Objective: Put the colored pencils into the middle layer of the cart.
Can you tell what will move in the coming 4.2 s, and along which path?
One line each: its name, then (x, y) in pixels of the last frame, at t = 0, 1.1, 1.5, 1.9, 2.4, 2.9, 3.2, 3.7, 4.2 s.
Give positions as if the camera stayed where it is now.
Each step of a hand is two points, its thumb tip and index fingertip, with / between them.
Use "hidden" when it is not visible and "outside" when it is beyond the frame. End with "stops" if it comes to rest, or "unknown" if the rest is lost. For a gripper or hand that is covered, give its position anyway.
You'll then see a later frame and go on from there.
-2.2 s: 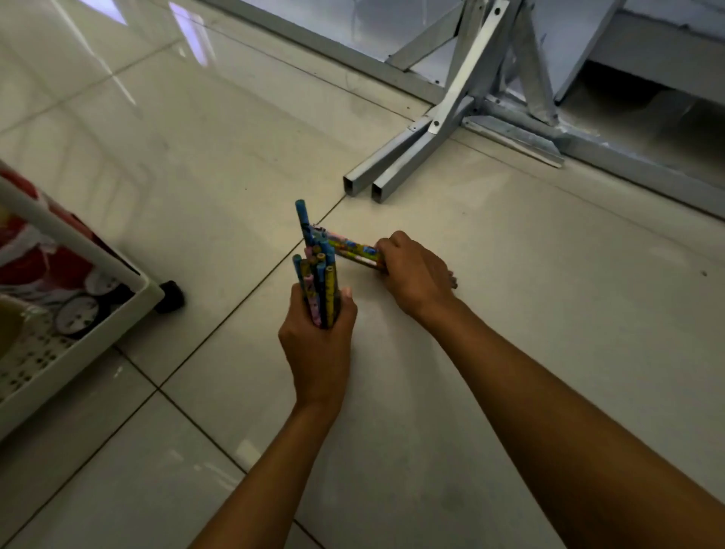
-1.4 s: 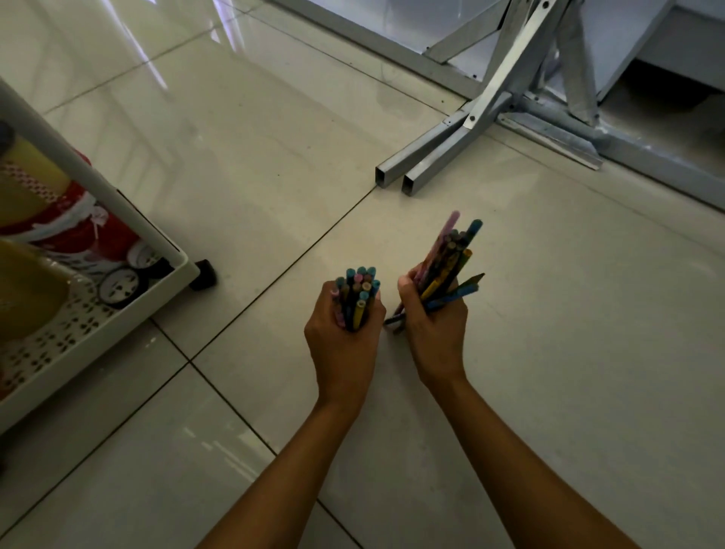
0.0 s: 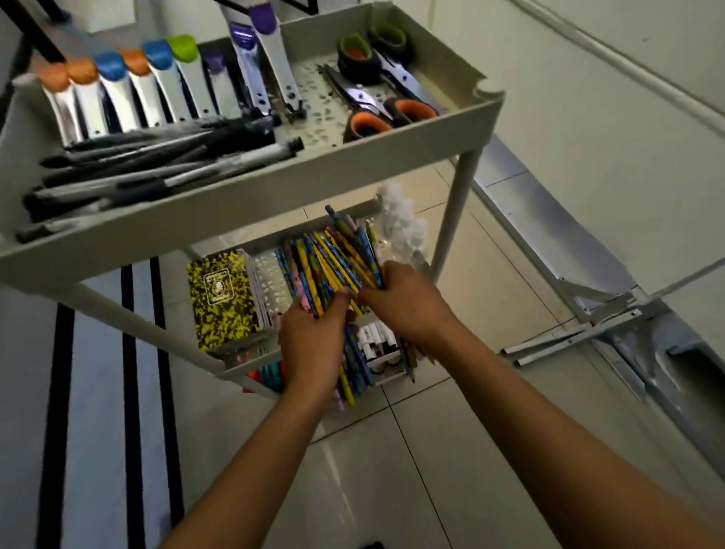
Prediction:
bundle of colored pencils: (321, 311) (288, 266) (292, 263) (290, 262) (292, 265) (295, 267) stops
bundle of colored pencils: (372, 277) (347, 241) (342, 241) (345, 240) (361, 253) (342, 241) (349, 244) (362, 274) (362, 266)
left hand: (342, 282)/(347, 289) (300, 248)/(293, 260) (306, 256)/(272, 252) (305, 256)/(278, 249) (306, 258)/(289, 249) (283, 264)/(272, 235) (289, 287)/(265, 241) (287, 293)/(268, 248) (295, 286)/(284, 264)
right hand: (357, 285)/(364, 286) (348, 256)/(364, 229) (346, 267)/(360, 230) (316, 278)/(320, 257) (304, 271)/(315, 268) (320, 260)/(328, 257) (356, 260)/(358, 257) (292, 221)/(278, 212) (302, 218)/(282, 200)

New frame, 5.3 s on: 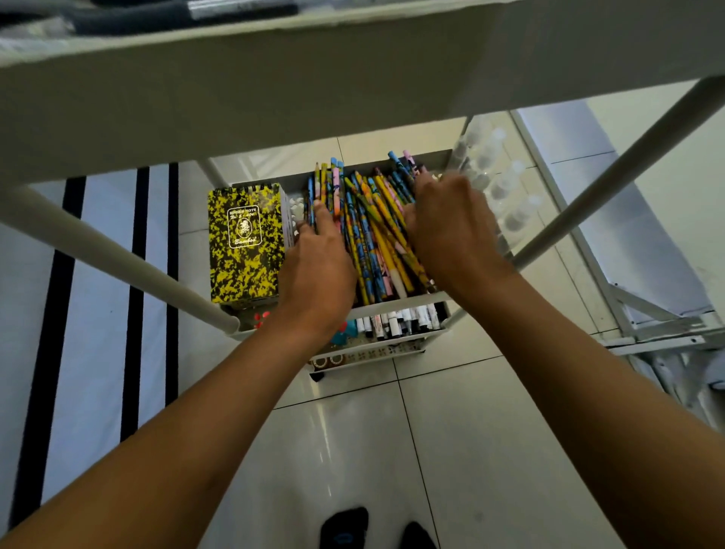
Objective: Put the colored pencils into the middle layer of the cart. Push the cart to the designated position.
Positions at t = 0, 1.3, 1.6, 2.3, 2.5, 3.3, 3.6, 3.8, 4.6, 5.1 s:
white tiered rolling cart: (362, 217) (362, 217) (362, 217) (362, 217) (362, 217) (362, 217) (362, 217) (362, 217) (358, 240) (360, 232)
left hand: (337, 238)/(323, 186) (360, 250)/(329, 202) (367, 257)/(336, 213) (362, 254)/(335, 218) (359, 279)/(359, 249) (216, 416)/(236, 404) (231, 381)/(252, 389) (249, 329)/(265, 358) (272, 322)/(276, 339) (258, 314)/(275, 334)
right hand: (419, 201)/(417, 193) (413, 210)/(416, 203) (408, 239)/(412, 234) (413, 231)/(411, 224) (392, 252)/(397, 247) (526, 382)/(509, 385) (522, 324)/(511, 339) (487, 289)/(483, 307) (444, 301)/(450, 291) (456, 294)/(456, 274)

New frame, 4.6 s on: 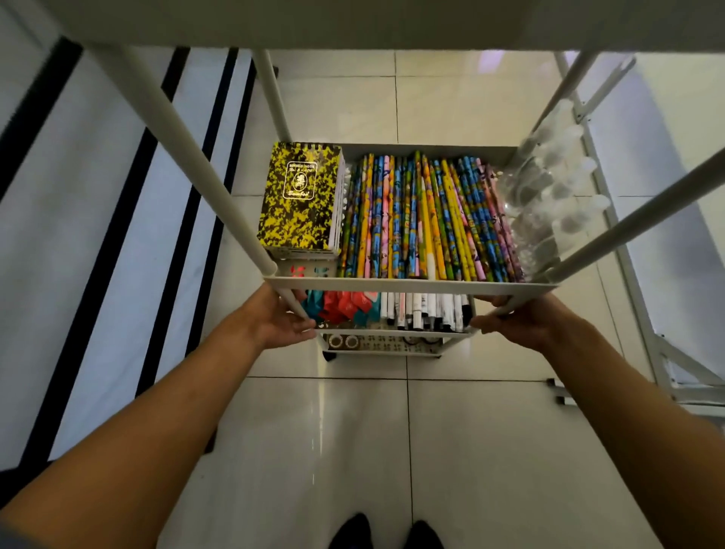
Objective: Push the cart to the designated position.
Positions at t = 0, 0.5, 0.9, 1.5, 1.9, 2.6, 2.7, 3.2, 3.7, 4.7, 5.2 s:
white tiered rolling cart: (402, 221) (405, 215) (402, 195) (397, 130) (392, 87) (388, 32) (385, 22) outside outside outside outside
left hand: (303, 283)/(304, 299) (291, 273)/(304, 295) (287, 248)/(306, 270) (292, 181)/(314, 200) (298, 128)/(319, 143) (304, 65)/(323, 76) (304, 58)/(321, 67) (301, 16)/(316, 35) outside outside outside
right hand: (476, 299)/(483, 292) (489, 296)/(493, 277) (481, 273)/(487, 259) (474, 191)/(475, 185) (454, 147)/(465, 142) (447, 74)/(452, 70) (443, 66)/(448, 63) (433, 24)/(435, 25) outside outside outside

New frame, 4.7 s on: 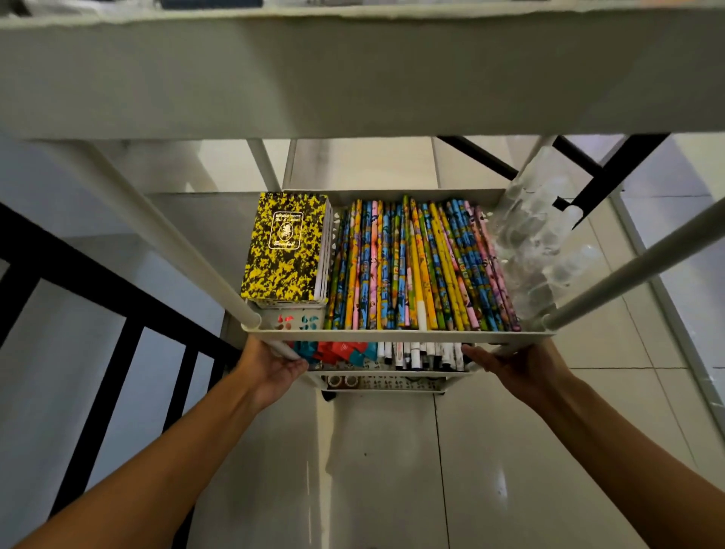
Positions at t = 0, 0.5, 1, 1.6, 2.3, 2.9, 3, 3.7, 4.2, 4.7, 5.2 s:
white tiered rolling cart: (394, 263) (389, 239) (391, 231) (399, 195) (399, 195) (399, 195) (399, 195) (399, 195) (393, 183) (396, 195) (403, 217)
left hand: (281, 325)/(301, 331) (282, 302)/(298, 308) (267, 291)/(296, 316) (29, 142)/(52, 116) outside outside outside outside outside outside (198, 185)/(206, 175)
right hand: (484, 328)/(486, 316) (473, 294)/(476, 291) (499, 300)/(484, 314) outside/(720, 251) outside outside outside outside outside outside (623, 154)/(631, 147)

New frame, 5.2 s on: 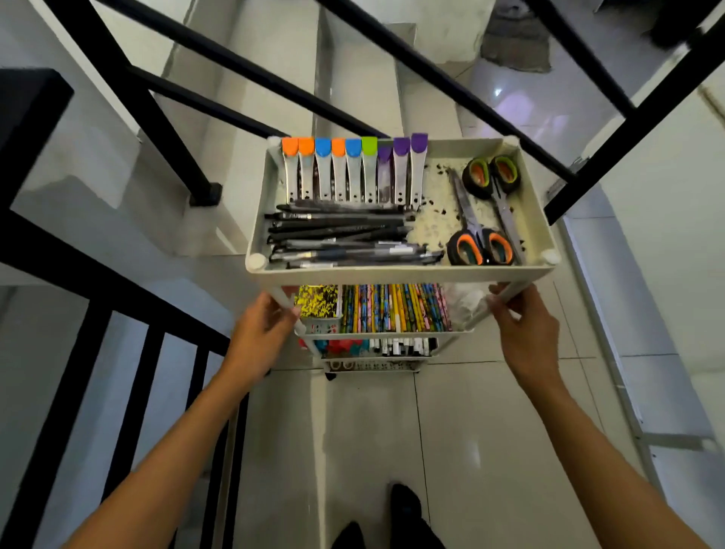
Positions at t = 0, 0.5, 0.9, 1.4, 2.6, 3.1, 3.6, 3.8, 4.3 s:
white tiered rolling cart: (391, 277) (393, 267) (391, 274) (386, 270) (386, 270) (375, 307) (376, 311) (378, 312) (383, 306)
left hand: (295, 308)/(299, 303) (295, 308)/(300, 301) (292, 303)/(299, 299) (279, 318)/(262, 296) (300, 359)/(290, 346) (327, 359)/(324, 355) (328, 360)/(325, 355) (330, 360)/(326, 353) (331, 373)/(318, 356)
right hand: (491, 295)/(498, 285) (490, 300)/(500, 290) (489, 301)/(496, 287) (484, 329)/(499, 309) (449, 364)/(457, 349) (422, 357)/(426, 356) (421, 359)/(425, 356) (419, 361)/(426, 355) (380, 376)/(382, 373)

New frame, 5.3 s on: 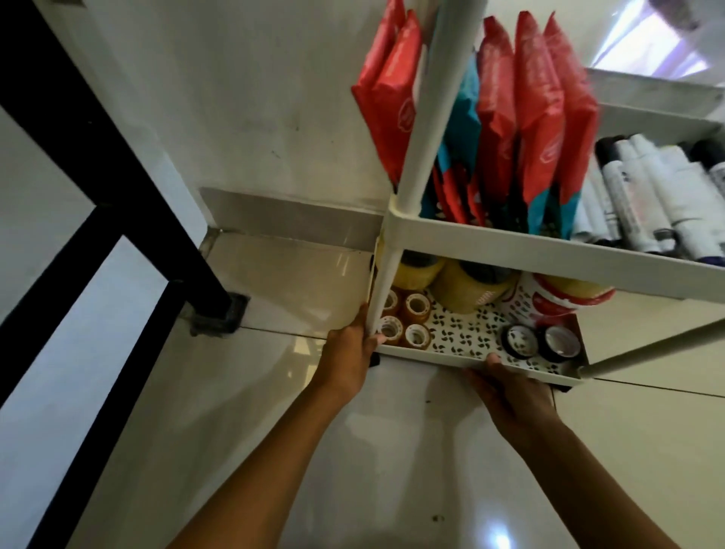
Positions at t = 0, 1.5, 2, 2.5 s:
white tiered rolling cart: (532, 221) (510, 222) (505, 215) (504, 205)
left hand: (382, 330)/(369, 313) (716, 281)/outside (724, 286)/outside (415, 317)/(372, 262)
right hand: (487, 358)/(492, 349) (583, 390)/(581, 362) (567, 385)/(577, 362) (661, 347)/(668, 332)

